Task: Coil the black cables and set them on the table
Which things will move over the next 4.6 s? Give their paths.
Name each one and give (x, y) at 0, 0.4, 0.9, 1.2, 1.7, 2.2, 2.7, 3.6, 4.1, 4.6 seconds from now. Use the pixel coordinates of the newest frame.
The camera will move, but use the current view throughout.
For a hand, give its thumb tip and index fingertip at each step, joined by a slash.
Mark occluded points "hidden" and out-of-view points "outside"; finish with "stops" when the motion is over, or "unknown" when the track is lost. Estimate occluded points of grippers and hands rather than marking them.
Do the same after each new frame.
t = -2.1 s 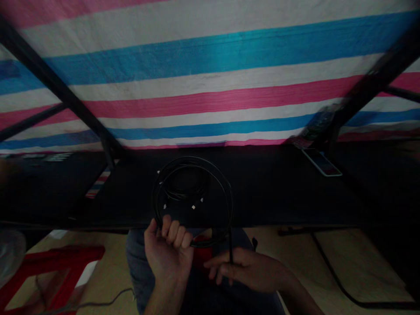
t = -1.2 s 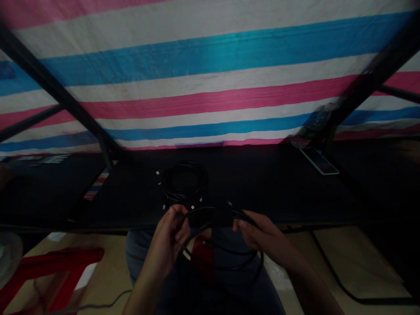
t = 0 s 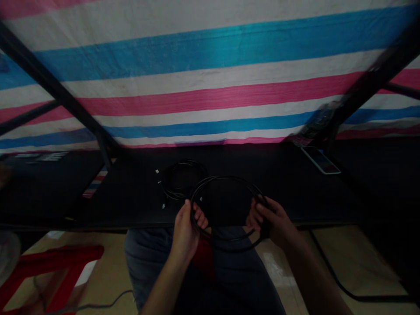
black cable with silver plugs: (228, 213) (243, 183) (246, 174) (247, 174) stops
black cable with silver plugs: (182, 179) (182, 179) (182, 179) (182, 179) (182, 179) (182, 179) (185, 178) (152, 173) (135, 180) (181, 232)
left hand: (191, 197)/(197, 209) (231, 189)/(221, 177) (241, 183)/(228, 170) (238, 183)/(227, 170) (239, 186)/(229, 170) (231, 182)/(229, 173) (201, 187)/(199, 181) (140, 179)/(148, 185) (96, 185)/(111, 207) (147, 218)/(147, 228)
right hand: (255, 203)/(252, 205) (259, 173)/(261, 168) (262, 164)/(261, 162) (265, 163)/(260, 162) (274, 162)/(267, 165) (286, 162)/(276, 167) (287, 163)/(278, 168) (286, 163)/(277, 169) (243, 197)/(236, 204) (221, 228)/(222, 236)

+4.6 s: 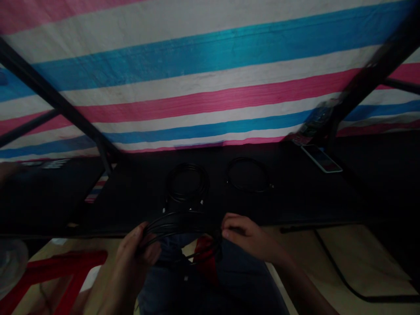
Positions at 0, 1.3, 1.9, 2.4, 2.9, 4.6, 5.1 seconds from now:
black cable with silver plugs: (180, 238) (210, 257) (219, 264) (218, 262) (218, 259) (221, 256) (225, 263)
left hand: (145, 225)/(146, 235) (194, 248)/(194, 258) (201, 267)/(207, 259) (196, 260)/(192, 276) (186, 260)/(184, 275) (199, 261)/(204, 265) (213, 270)/(218, 275)
right hand: (220, 232)/(222, 240) (236, 246)/(238, 258) (244, 264)/(235, 268) (257, 257)/(258, 269) (271, 251)/(267, 260) (253, 255)/(254, 264) (242, 261)/(247, 272)

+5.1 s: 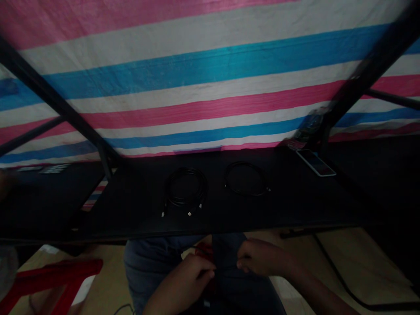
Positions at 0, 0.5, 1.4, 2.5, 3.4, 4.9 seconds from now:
black cable with silver plugs: (224, 267) (225, 276) (219, 260) (220, 259) (224, 278) (223, 264)
right hand: (241, 265)/(246, 277) (240, 277)/(238, 286) (241, 264)/(238, 273) (236, 265)/(232, 277) (240, 276)/(231, 287) (238, 263)/(237, 273)

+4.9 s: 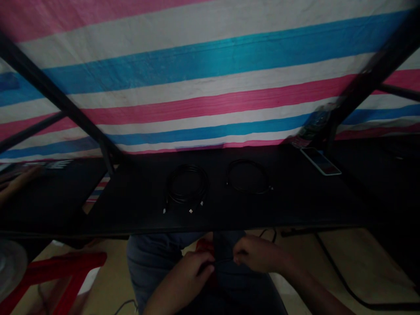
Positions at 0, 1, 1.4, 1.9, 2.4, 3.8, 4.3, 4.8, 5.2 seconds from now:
black cable with silver plugs: (224, 261) (222, 264) (222, 256) (222, 250) (222, 266) (205, 242) (197, 200) (190, 168) (180, 225)
left hand: (211, 271)/(218, 265) (219, 267)/(226, 276) (208, 260)/(216, 259) (208, 255)/(214, 257) unknown
right hand: (239, 261)/(237, 270) (225, 266)/(226, 276) (234, 255)/(235, 262) (236, 250)/(240, 257) (237, 266)/(235, 272) (250, 240)/(272, 251) unknown

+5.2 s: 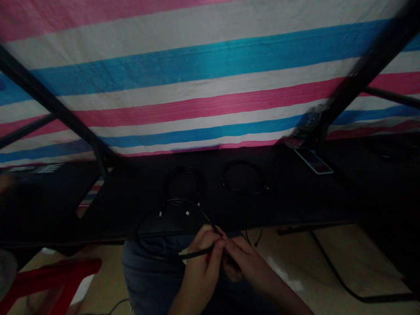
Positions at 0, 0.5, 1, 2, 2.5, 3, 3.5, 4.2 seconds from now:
black cable with silver plugs: (176, 228) (186, 265) (217, 252) (212, 252) (199, 247) (183, 223) (199, 220) (212, 250)
left hand: (219, 239)/(228, 251) (238, 265)/(233, 229) (249, 312)/(260, 291) (199, 232)/(204, 250) (167, 223)/(161, 244) (131, 214)/(138, 242) (157, 217)/(165, 241) (176, 222)/(188, 229)
right hand: (221, 235)/(217, 258) (222, 239)/(215, 240) (215, 227)/(213, 238) (222, 246)/(216, 252) (226, 246)/(228, 255) (227, 252)/(223, 250) (213, 262)/(201, 260) (224, 230)/(218, 237)

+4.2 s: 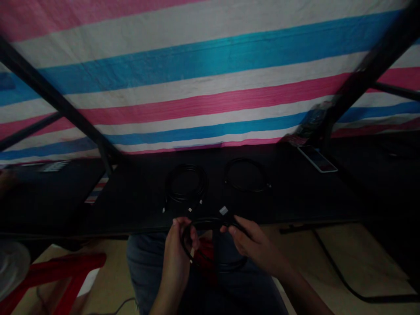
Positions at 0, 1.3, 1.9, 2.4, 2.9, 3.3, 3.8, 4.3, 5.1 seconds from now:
black cable with silver plugs: (214, 245) (226, 251) (210, 220) (243, 182) (246, 173) stops
left hand: (179, 217)/(191, 224) (205, 231)/(209, 253) (179, 212)/(178, 237) (225, 181)/(228, 185) (241, 184)/(242, 181) (252, 195)/(245, 183) (243, 199)/(244, 186) (241, 196)/(243, 185) (235, 193)/(241, 188)
right hand: (226, 226)/(221, 233) (228, 234)/(235, 244) (232, 231)/(229, 239) (263, 175)/(259, 178) (259, 171)/(267, 164) (259, 172)/(258, 165) (260, 202)/(260, 187) (255, 199)/(255, 188) (262, 198)/(258, 193)

